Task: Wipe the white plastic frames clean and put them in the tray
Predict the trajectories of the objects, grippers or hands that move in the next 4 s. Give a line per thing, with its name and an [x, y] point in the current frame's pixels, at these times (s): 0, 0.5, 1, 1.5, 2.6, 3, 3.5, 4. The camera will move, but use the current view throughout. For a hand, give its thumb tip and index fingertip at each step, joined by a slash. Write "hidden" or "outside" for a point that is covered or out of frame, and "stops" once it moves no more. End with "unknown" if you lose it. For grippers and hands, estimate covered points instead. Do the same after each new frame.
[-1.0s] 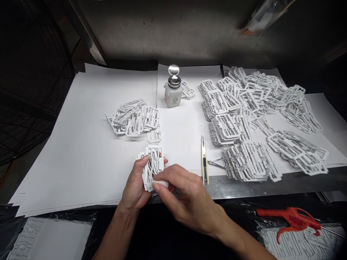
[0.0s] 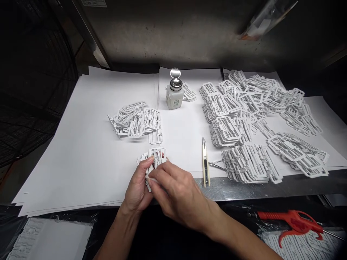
small white cloth wad: [151, 180] [161, 196] [163, 191] [165, 187] [164, 198] [165, 198] [163, 198] [173, 195]
stack of white plastic frames: [154, 167] [154, 169] [154, 165] [151, 166] [152, 167] [152, 168] [150, 170] [148, 172]
left hand: [152, 158]/[161, 155] [152, 157]/[160, 154] [152, 155]/[162, 154] [147, 151]/[158, 150] [145, 150]/[161, 152] [140, 150]/[161, 153] [143, 153]/[159, 155] [142, 154]/[158, 155]
right hand: [155, 184]/[150, 186] [162, 198]/[155, 198] [154, 188]/[152, 192] [163, 190]/[158, 192] [165, 200]/[161, 206] [165, 200]/[161, 206] [163, 199]/[159, 205] [172, 193]/[169, 199]

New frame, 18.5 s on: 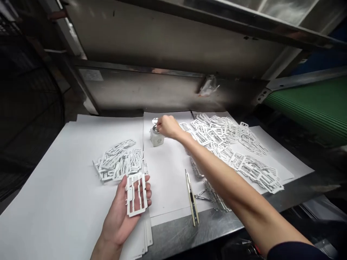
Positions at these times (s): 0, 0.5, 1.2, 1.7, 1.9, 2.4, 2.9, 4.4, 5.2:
small white cloth wad: [157, 124] [161, 133] [163, 188] [170, 190] [160, 188] [160, 189] [163, 199] [171, 214] [177, 194]
white plastic frame: [136, 194] [141, 201] [151, 206] [157, 207] [159, 209] [156, 208] [154, 203] [154, 199] [156, 210]
left hand: [133, 179]/[147, 177] [136, 185]/[153, 183] [146, 188]/[157, 187] [152, 188]/[163, 189] [154, 189]/[164, 187] [152, 188]/[159, 186] [149, 186]/[159, 184] [146, 185]/[160, 182] [148, 187]/[166, 190]
right hand: [161, 127]/[158, 129] [163, 133]/[162, 136] [164, 189]/[160, 189] [169, 193]/[167, 192] [162, 188]/[159, 188] [160, 190]/[156, 189] [163, 200]/[156, 198] [170, 215]/[168, 215] [177, 195]/[175, 194]

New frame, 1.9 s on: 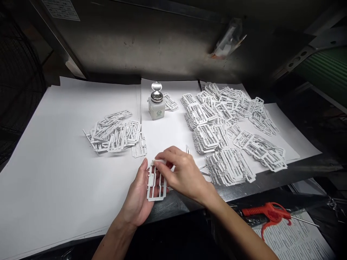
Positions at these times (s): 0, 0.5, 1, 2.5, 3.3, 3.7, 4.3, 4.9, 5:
small white cloth wad: [159, 162] [159, 163] [161, 172] [169, 187] [177, 168] [162, 158] [174, 170] [171, 187] [175, 175]
white plastic frame: [157, 181] [154, 180] [151, 176] [152, 172] [154, 182] [154, 183] [150, 181] [149, 181] [151, 186]
left hand: [152, 162]/[163, 161] [150, 162]/[158, 160] [147, 159]/[157, 158] [144, 158]/[159, 156] [145, 161]/[165, 165] [149, 163]/[161, 162] [145, 160]/[159, 165] [143, 160]/[158, 164] [148, 162]/[164, 169]
right hand: [161, 162]/[157, 161] [159, 164]/[154, 163] [161, 174]/[154, 172] [169, 187]/[166, 187] [177, 170]/[175, 169] [163, 159]/[159, 157] [172, 170]/[170, 170] [166, 185]/[163, 189] [173, 174]/[170, 178]

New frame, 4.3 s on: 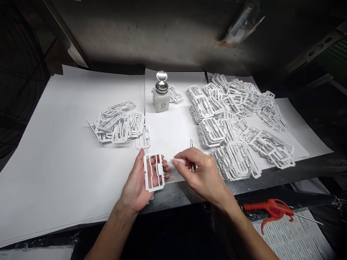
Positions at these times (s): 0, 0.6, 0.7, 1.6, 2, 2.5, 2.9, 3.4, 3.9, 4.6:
small white cloth wad: [178, 162] [175, 179] [179, 167] hidden hidden hidden hidden hidden [152, 151] [175, 181]
white plastic frame: [154, 172] [153, 172] [155, 177] [160, 188] [159, 187] [159, 190] [159, 189] [156, 185] [126, 154] [128, 171]
white plastic frame: [143, 137] [143, 137] [143, 137] [143, 137] [143, 137] [143, 137] [143, 137] [143, 137] [143, 137] [151, 163]
left hand: [149, 151]/[162, 157] [147, 151]/[162, 155] [152, 153]/[168, 161] [166, 161]/[175, 182] [166, 161]/[175, 182] [166, 162]/[175, 182] [168, 158]/[175, 178] [162, 157]/[171, 175] [138, 148]/[136, 146] [146, 161]/[144, 155]
right hand: [176, 162]/[173, 162] [170, 177]/[167, 180] [177, 166]/[174, 169] [175, 169]/[180, 170] [176, 164]/[182, 168] [174, 169]/[178, 171] [177, 171]/[178, 172] [177, 162]/[181, 167] [148, 145]/[151, 149] [166, 166]/[168, 172]

